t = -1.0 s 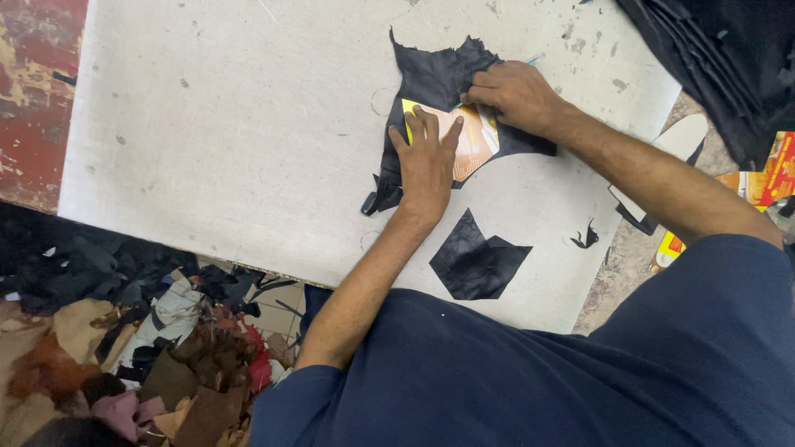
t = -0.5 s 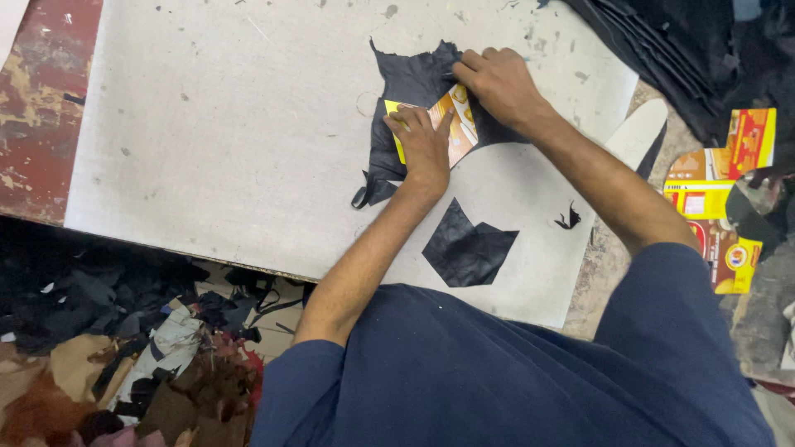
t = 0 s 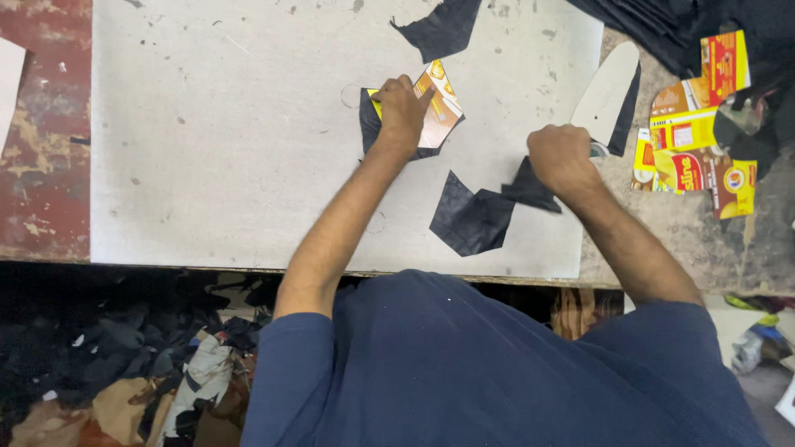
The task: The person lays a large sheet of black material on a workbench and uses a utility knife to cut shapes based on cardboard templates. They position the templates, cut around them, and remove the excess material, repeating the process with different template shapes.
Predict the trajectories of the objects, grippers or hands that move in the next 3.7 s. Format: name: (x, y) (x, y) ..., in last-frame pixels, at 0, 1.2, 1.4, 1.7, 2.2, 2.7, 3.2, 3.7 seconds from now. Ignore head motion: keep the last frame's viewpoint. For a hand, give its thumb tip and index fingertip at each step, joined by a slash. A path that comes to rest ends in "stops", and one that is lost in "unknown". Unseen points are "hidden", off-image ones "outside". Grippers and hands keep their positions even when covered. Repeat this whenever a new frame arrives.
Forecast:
yellow-orange cardboard template: (429, 109) (432, 119) (436, 118) (441, 121) (442, 134) (440, 122) (440, 118) (436, 136)
teal utility knife: hidden (504, 161) (474, 143) (470, 134) (443, 196) (461, 177) (478, 157) (496, 138)
black leather piece: (371, 124) (413, 161) (378, 128) (381, 128) (403, 166) (436, 167) (440, 132) (443, 92)
ragged black leather offcut: (532, 189) (550, 229) stops
left hand: (408, 107)/(428, 83) (408, 123)/(441, 90) (429, 120)/(448, 103) (426, 141)/(464, 122) (450, 126)/(462, 115) (435, 108)/(433, 105) (430, 111)/(432, 108) (412, 184)/(423, 143)
right hand: (537, 142)/(535, 143) (512, 167)/(498, 157) (473, 150)/(478, 141) (466, 135)/(472, 132) (439, 200)/(448, 188) (393, 121)/(391, 110) (406, 142)/(400, 128) (484, 149)/(494, 135)

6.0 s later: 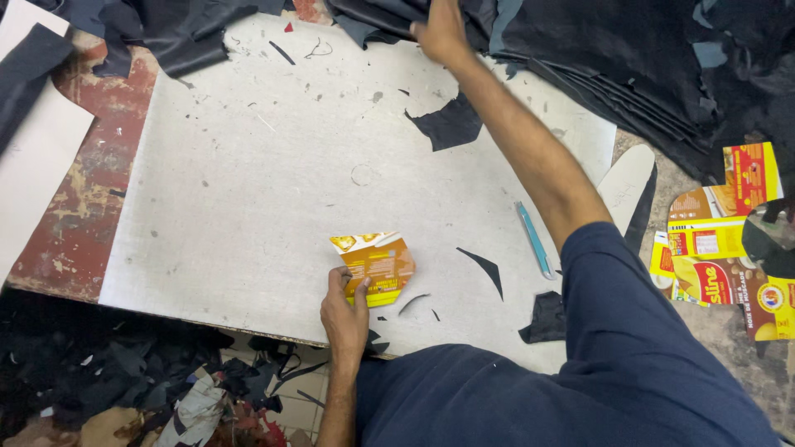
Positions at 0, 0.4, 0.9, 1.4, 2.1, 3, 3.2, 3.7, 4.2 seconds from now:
yellow-orange cardboard template: (375, 267) (379, 252) (567, 414) outside outside outside outside hidden hidden
teal utility knife: (534, 238) (534, 238) (534, 238) (534, 238) (534, 238) (649, 318) (642, 314) stops
large black leather offcut: (447, 124) (447, 124) (447, 124) (447, 124) (447, 124) (486, 222) (449, 339) hidden hidden
ragged black leather offcut: (545, 319) (545, 319) (545, 319) (564, 342) (532, 319) hidden hidden hidden hidden
thin black leather sliver: (486, 268) (484, 267) (526, 319) hidden hidden hidden hidden hidden hidden
left hand: (364, 277)/(350, 272) (369, 264)/(358, 252) (539, 399)/(548, 380) (531, 380)/(565, 355) (534, 323)/(548, 319) (448, 237)/(462, 233) (403, 350)/(415, 346) (265, 407)/(254, 400) (440, 267)/(440, 254)
right hand: (411, 27)/outside (492, 312)/(486, 295) (578, 425)/(607, 409) outside (557, 339)/(561, 316) (574, 294)/(615, 268) (514, 275)/(546, 237) (360, 427)/(338, 414) (640, 97)/(634, 80)

